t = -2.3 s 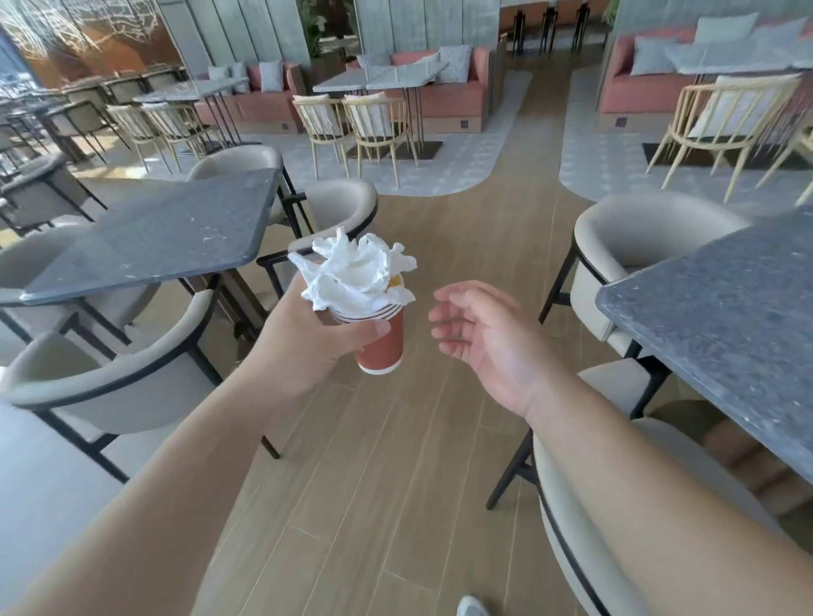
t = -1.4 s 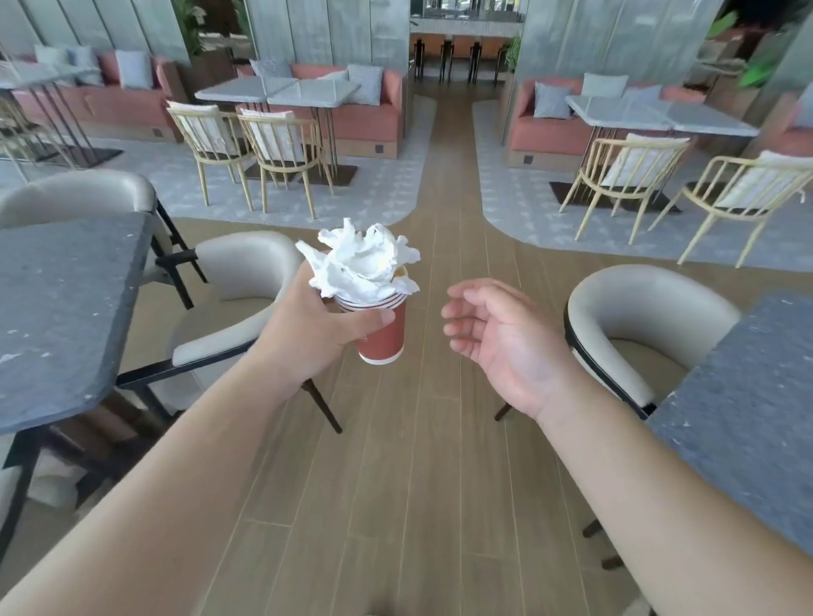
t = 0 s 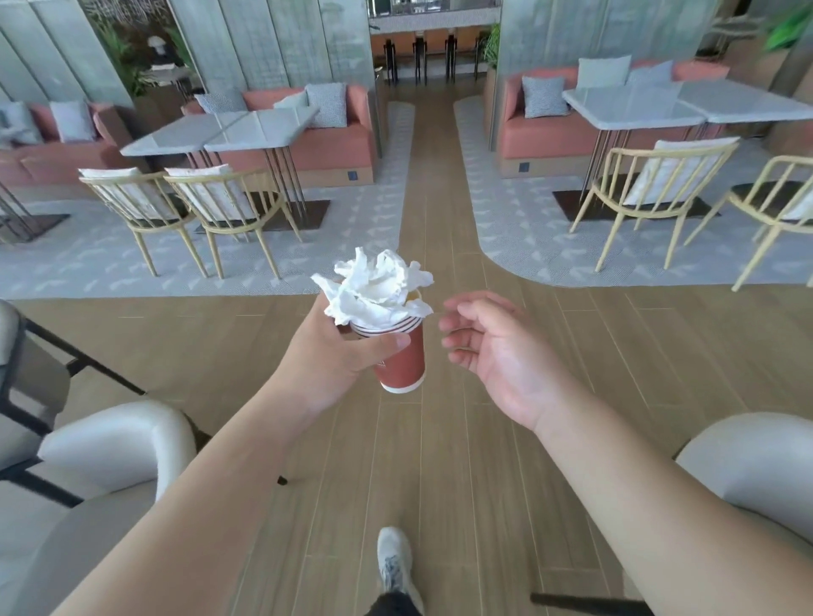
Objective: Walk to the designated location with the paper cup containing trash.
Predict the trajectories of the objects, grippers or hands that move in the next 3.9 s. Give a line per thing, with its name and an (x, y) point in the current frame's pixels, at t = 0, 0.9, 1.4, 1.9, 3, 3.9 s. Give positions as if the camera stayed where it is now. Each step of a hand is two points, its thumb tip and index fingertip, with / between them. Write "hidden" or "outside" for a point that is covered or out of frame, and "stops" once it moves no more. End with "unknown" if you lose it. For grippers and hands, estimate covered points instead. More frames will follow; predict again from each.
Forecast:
red paper cup stuffed with white tissue: (386, 321) (401, 142) (414, 104) (417, 73) (404, 57) (413, 41)
left hand: (405, 342)/(381, 291) (409, 147)/(401, 130) (419, 112)/(412, 94) (423, 77)/(416, 69) (408, 58)/(404, 55) (416, 43)/(411, 37)
right hand: (458, 312)/(443, 307) (439, 140)/(431, 136) (440, 102)/(434, 98) (443, 73)/(438, 68) (419, 49)/(416, 49) (429, 38)/(426, 37)

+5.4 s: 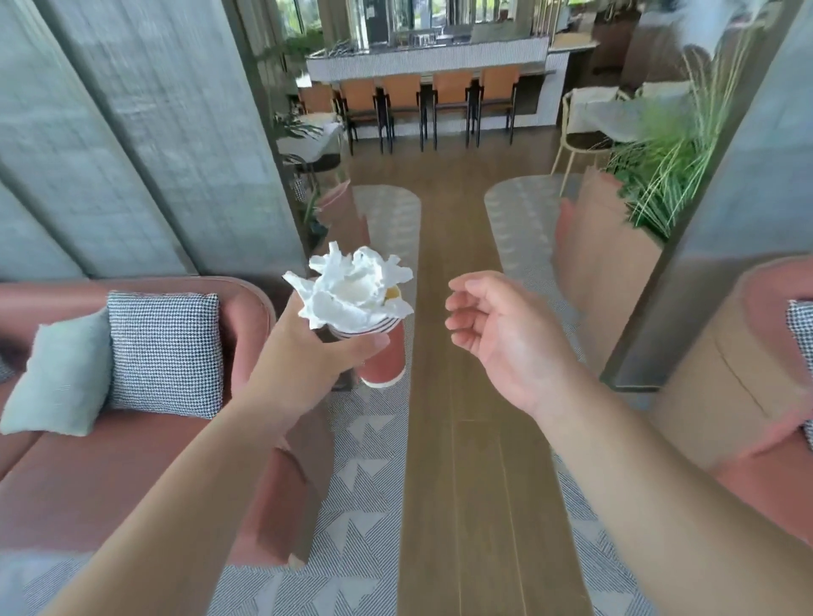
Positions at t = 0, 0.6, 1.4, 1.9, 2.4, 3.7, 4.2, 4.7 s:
red paper cup stuffed with white tissue: (365, 315) (369, 191) (390, 134) (429, 99) (432, 86) (433, 61) (429, 63) (417, 60)
left hand: (388, 343)/(357, 288) (378, 205)/(368, 176) (398, 141)/(390, 124) (435, 103)/(429, 94) (437, 89)/(433, 81) (437, 63)/(434, 58) (432, 63)/(429, 62) (420, 60)/(416, 58)
right hand: (464, 286)/(450, 287) (424, 182)/(416, 177) (423, 124)/(417, 119) (455, 90)/(451, 86) (455, 86)/(451, 83) (448, 56)/(445, 55) (443, 59)/(440, 58) (428, 54)/(425, 52)

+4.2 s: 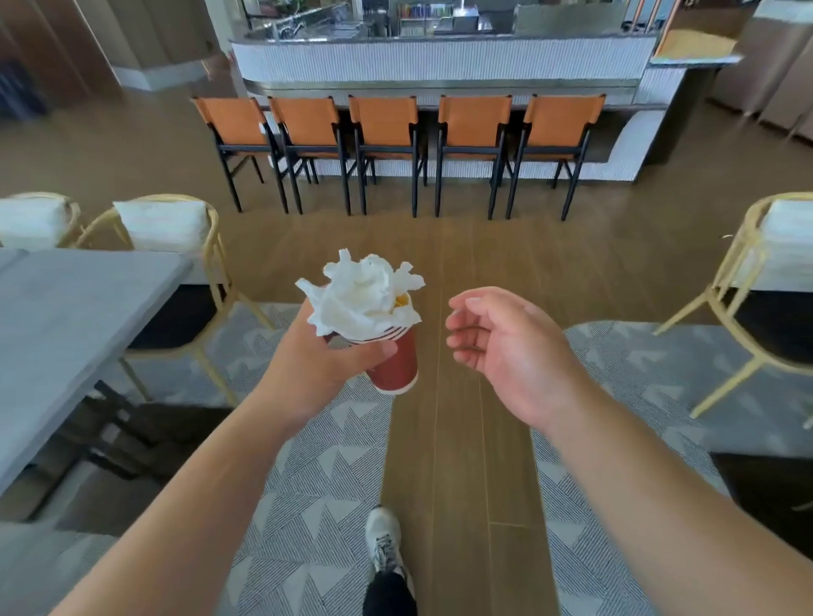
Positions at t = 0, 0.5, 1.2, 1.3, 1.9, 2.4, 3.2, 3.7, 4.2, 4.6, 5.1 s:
red paper cup stuffed with white tissue: (377, 323) (359, 176) (350, 115) (352, 102) (312, 84) (270, 69) (244, 57) (212, 54) (154, 46) (129, 49) (98, 45)
left hand: (396, 345)/(379, 294) (367, 185)/(358, 162) (358, 120)/(347, 106) (361, 105)/(351, 93) (319, 84)/(305, 80) (276, 70)/(268, 63) (249, 57)/(239, 54) (218, 54)/(207, 52) (160, 46)/(150, 44) (134, 50)/(125, 46) (103, 46)/(93, 43)
right hand: (469, 305)/(449, 306) (405, 161)/(392, 157) (381, 106)/(373, 104) (381, 96)/(373, 93) (343, 83)/(337, 82) (290, 59)/(283, 58) (256, 48)/(251, 48) (227, 43)/(222, 43) (170, 38)/(165, 37) (145, 41)/(141, 40) (114, 38)/(110, 37)

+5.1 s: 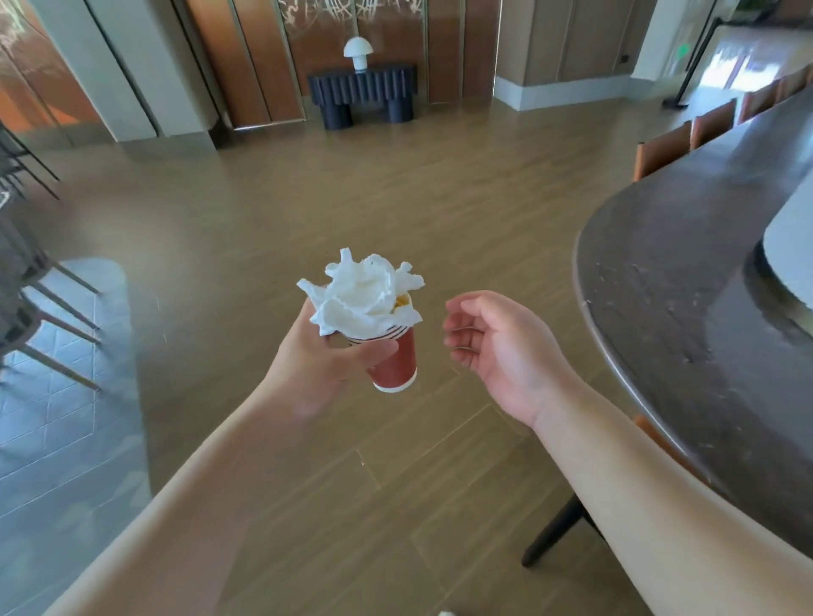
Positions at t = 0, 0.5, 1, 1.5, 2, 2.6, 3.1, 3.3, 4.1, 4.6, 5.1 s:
red paper cup stuffed with white tissue: (376, 321) (347, 218) (313, 146) (313, 121) (346, 86) (343, 74) (342, 65) (347, 63) (363, 46) (364, 42) (377, 37)
left hand: (386, 349)/(369, 295) (352, 231)/(340, 202) (314, 154)/(313, 139) (315, 125)/(311, 116) (350, 88)/(343, 81) (347, 77)/(344, 70) (345, 68)/(344, 64) (349, 66)/(348, 61) (366, 48)/(363, 45) (366, 44)/(366, 39) (378, 37)/(377, 36)
right hand: (464, 306)/(446, 305) (398, 206)/(385, 205) (348, 131)/(337, 128) (344, 111)/(337, 108) (372, 76)/(366, 73) (363, 74)/(358, 72) (358, 59)/(353, 57) (365, 60)/(361, 58) (378, 46)/(375, 44) (376, 41)/(373, 40) (388, 34)/(385, 33)

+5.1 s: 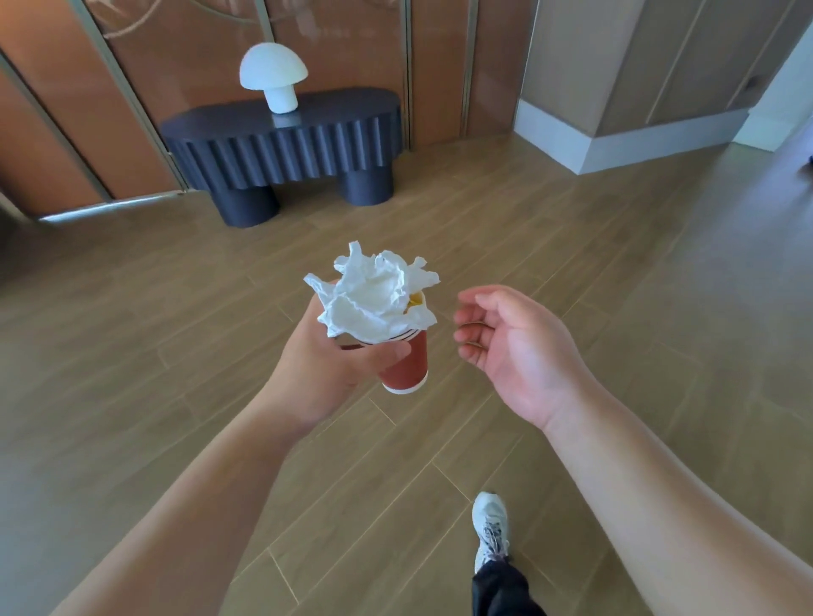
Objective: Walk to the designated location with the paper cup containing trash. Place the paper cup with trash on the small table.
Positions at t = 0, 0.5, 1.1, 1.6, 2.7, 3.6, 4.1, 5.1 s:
red paper cup stuffed with white tissue: (386, 319) (441, 136) (377, 92) (351, 55) (359, 32) (344, 22) (344, 30) (343, 80)
left hand: (406, 346)/(386, 292) (455, 149)/(432, 121) (384, 97)/(374, 79) (357, 63)/(352, 41) (365, 33)/(357, 27) (349, 26)/(347, 17) (351, 33)/(344, 27) (350, 84)/(341, 75)
right hand: (476, 299)/(458, 296) (494, 123)/(484, 118) (414, 90)/(406, 87) (383, 51)/(376, 48) (382, 24)/(378, 24) (360, 18)/(357, 19) (359, 25)/(357, 26) (353, 65)/(352, 65)

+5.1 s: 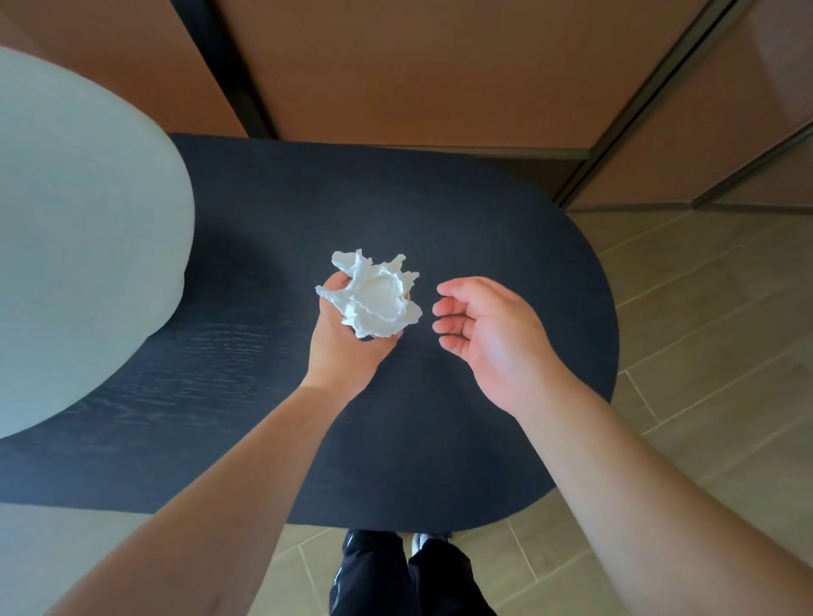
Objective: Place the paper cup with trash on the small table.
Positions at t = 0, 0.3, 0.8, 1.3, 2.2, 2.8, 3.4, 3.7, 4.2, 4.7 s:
red paper cup stuffed with white tissue: (375, 298) (365, 313) (371, 316) (371, 316) (371, 316) hidden hidden hidden hidden hidden
left hand: (403, 326)/(371, 276) (392, 342)/(356, 292) (328, 353)/(314, 316) (299, 375)/(292, 315) unknown
right hand: (446, 291)/(436, 292) (453, 296)/(440, 296) (461, 301)/(448, 301) (471, 315)/(439, 315) unknown

